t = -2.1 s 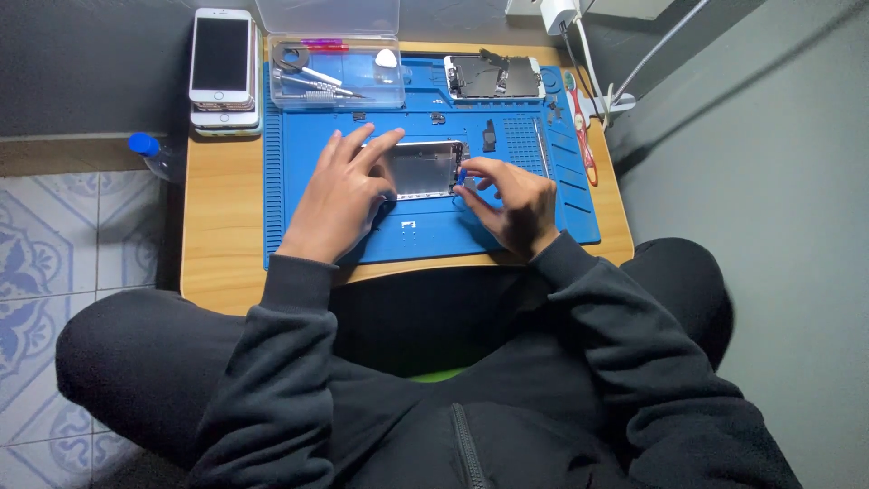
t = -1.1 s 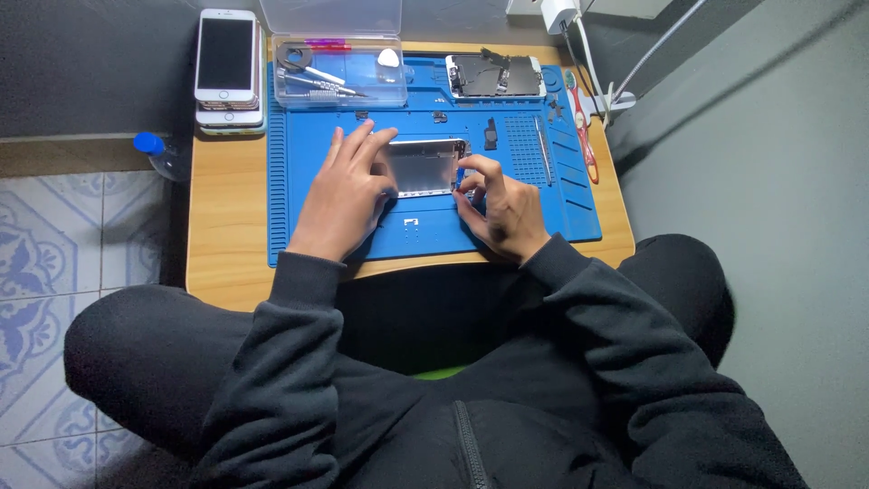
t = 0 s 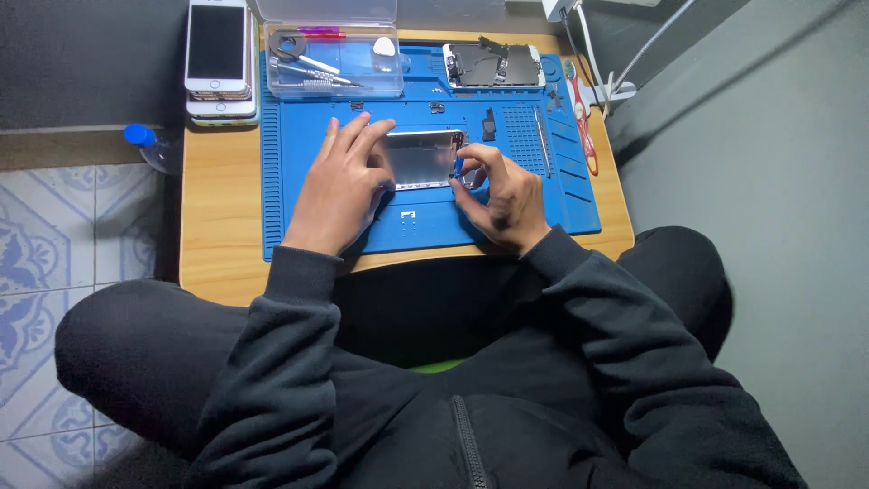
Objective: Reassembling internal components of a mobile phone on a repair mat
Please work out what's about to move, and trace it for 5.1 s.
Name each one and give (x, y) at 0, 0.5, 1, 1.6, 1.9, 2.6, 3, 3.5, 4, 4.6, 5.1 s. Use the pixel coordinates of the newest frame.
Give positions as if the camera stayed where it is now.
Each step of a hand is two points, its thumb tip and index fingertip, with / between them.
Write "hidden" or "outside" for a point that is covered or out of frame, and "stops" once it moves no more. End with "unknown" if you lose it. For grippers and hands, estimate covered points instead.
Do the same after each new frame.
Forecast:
small blue screwdriver: (459, 167) (460, 143) (404, 143) (398, 150) (398, 151) (396, 144) (395, 144) (390, 147) hidden hidden hidden
right hand: (457, 178)/(463, 154) (453, 157)/(467, 130) (398, 163)/(403, 125) (392, 168)/(397, 136) (391, 168)/(397, 137) (387, 151)/(395, 136) (389, 155)/(393, 136) (379, 156)/(391, 138) (379, 153)/(384, 141) (377, 152)/(384, 143) (384, 145)/(388, 137)

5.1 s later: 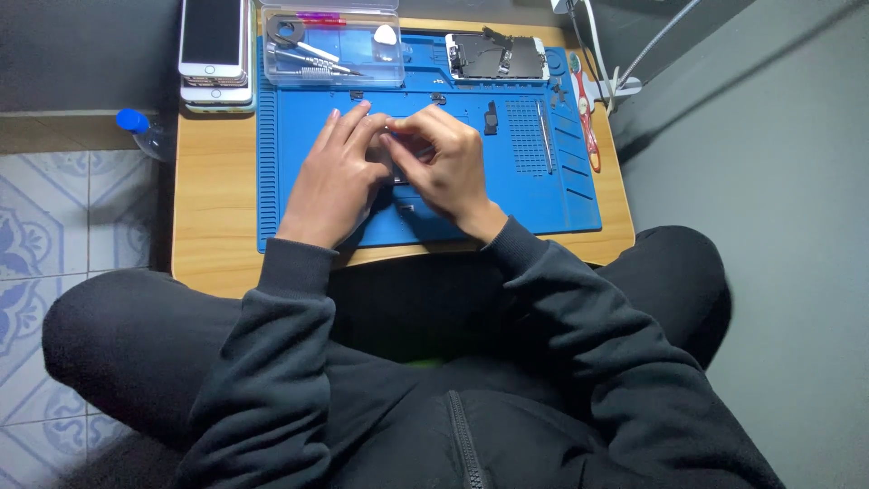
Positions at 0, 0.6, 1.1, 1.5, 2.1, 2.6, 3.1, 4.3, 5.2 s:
left hand: (379, 179)/(387, 175) (379, 180)/(387, 178) (379, 179)/(387, 177) (379, 180)/(387, 177) (378, 180)/(387, 179) (379, 180)/(387, 180) (380, 182)/(387, 181) (375, 178)/(386, 168) (372, 177)/(397, 132)
right hand: (386, 136)/(389, 128) (387, 140)/(381, 123) (390, 137)/(382, 121) (390, 138)/(382, 120) (392, 139)/(382, 119) (393, 138)/(383, 121) (396, 137)/(388, 119) (404, 137)/(393, 114) (427, 125)/(417, 94)

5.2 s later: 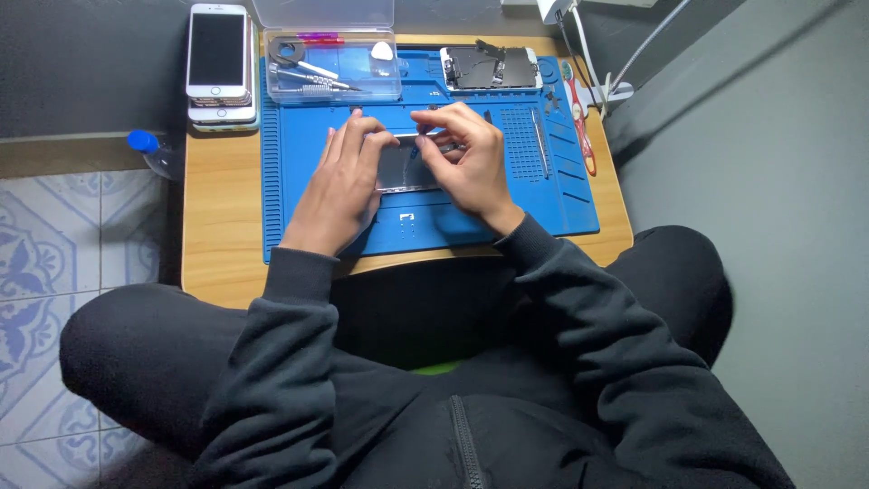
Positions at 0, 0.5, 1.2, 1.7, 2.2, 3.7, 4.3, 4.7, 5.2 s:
small blue screwdriver: (420, 140) (431, 141) (440, 139) (439, 139) (428, 144) (459, 126) (411, 104) (335, 52) (313, 50)
left hand: (373, 187)/(395, 143) (374, 191)/(384, 152) (378, 198)/(373, 177) (370, 198)/(374, 184) (415, 185)/(412, 163) (412, 175)/(394, 177) (408, 171)/(395, 171) (414, 177)/(395, 182) (409, 163)/(403, 177)
right hand: (423, 136)/(412, 107) (440, 124)/(432, 99) (450, 121)/(444, 100) (447, 123)/(446, 103) (437, 128)/(434, 103) (449, 122)/(457, 117) (434, 114)/(438, 109) (362, 58)/(355, 57) (335, 53)/(325, 46)

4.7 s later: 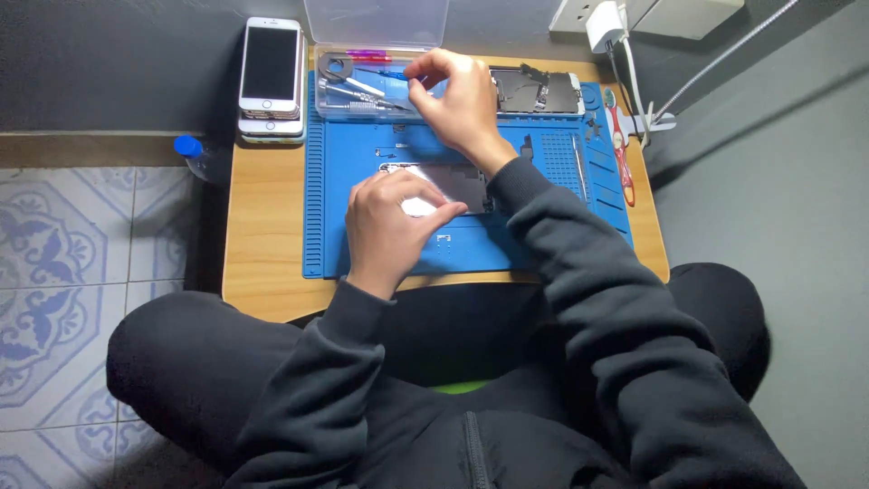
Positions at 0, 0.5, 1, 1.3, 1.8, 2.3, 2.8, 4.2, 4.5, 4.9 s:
small blue screwdriver: (390, 75) (364, 70) (371, 69) stops
metal tweezers: (578, 168) (578, 168) (578, 168) (578, 168) (583, 159) (589, 189) (570, 210) (576, 179) stops
left hand: (463, 205)/(443, 209) (461, 193)/(453, 206) (460, 201)/(444, 199) (451, 196)/(443, 193) (458, 199)/(447, 200) (454, 189)/(444, 194) (454, 180)/(444, 193) (456, 193)/(446, 201) stops
right hand: (415, 82)/(409, 80) (385, 72)/(376, 65) (516, 86)/(520, 80) (583, 151)/(595, 139) (581, 164)/(583, 149) (584, 163)/(577, 172) (585, 191)/(577, 187) (564, 190)/(562, 185) stops

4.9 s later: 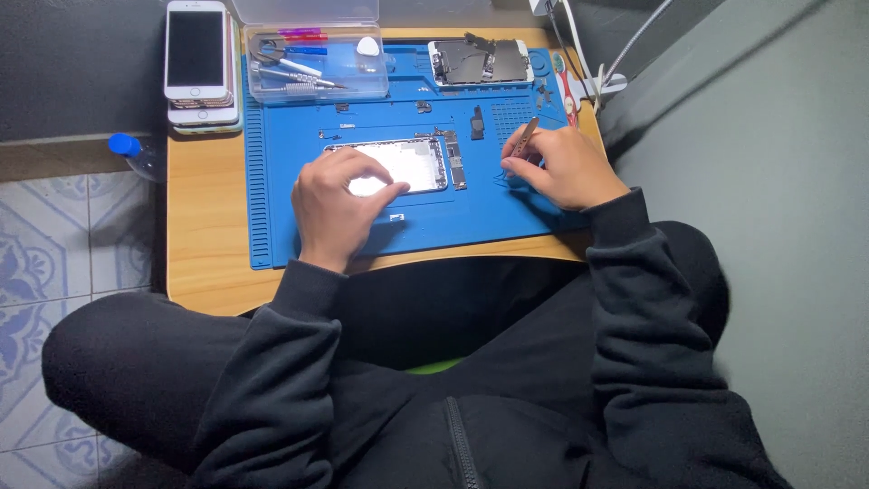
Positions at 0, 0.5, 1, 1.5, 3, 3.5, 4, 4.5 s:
metal tweezers: (520, 145) (525, 144) (527, 142) (529, 141) (534, 135) stops
right hand: (506, 160)/(505, 159) (510, 158)/(512, 160) (510, 155)/(512, 157) (506, 151)/(509, 151) (514, 143)/(507, 139) stops

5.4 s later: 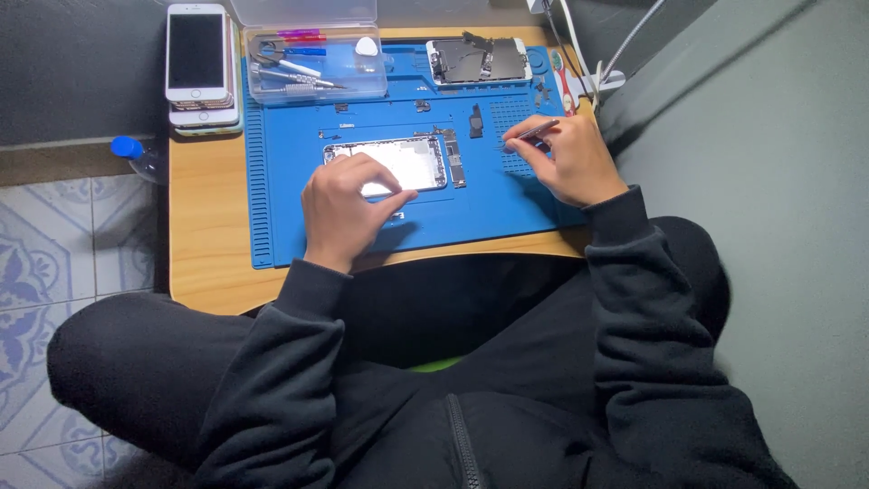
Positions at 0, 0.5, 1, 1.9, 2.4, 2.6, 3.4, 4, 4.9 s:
metal tweezers: (532, 133) (521, 130) (481, 163) (475, 168) (470, 171) (470, 171) (482, 157) (446, 63) (429, 60)
left hand: (407, 186)/(398, 191) (418, 192)/(409, 197) (428, 189)/(417, 196) (428, 193)/(416, 202) (427, 195)/(418, 204) (426, 196)/(417, 204) (405, 185)/(400, 185) (388, 174)/(387, 175) (402, 195)/(385, 184)
right hand: (508, 141)/(507, 137) (499, 132)/(490, 149) (463, 167)/(449, 180) (451, 175)/(444, 185) (447, 177)/(440, 188) (446, 176)/(440, 189) (455, 162)/(446, 174) (424, 64)/(420, 71) (410, 68)/(411, 76)

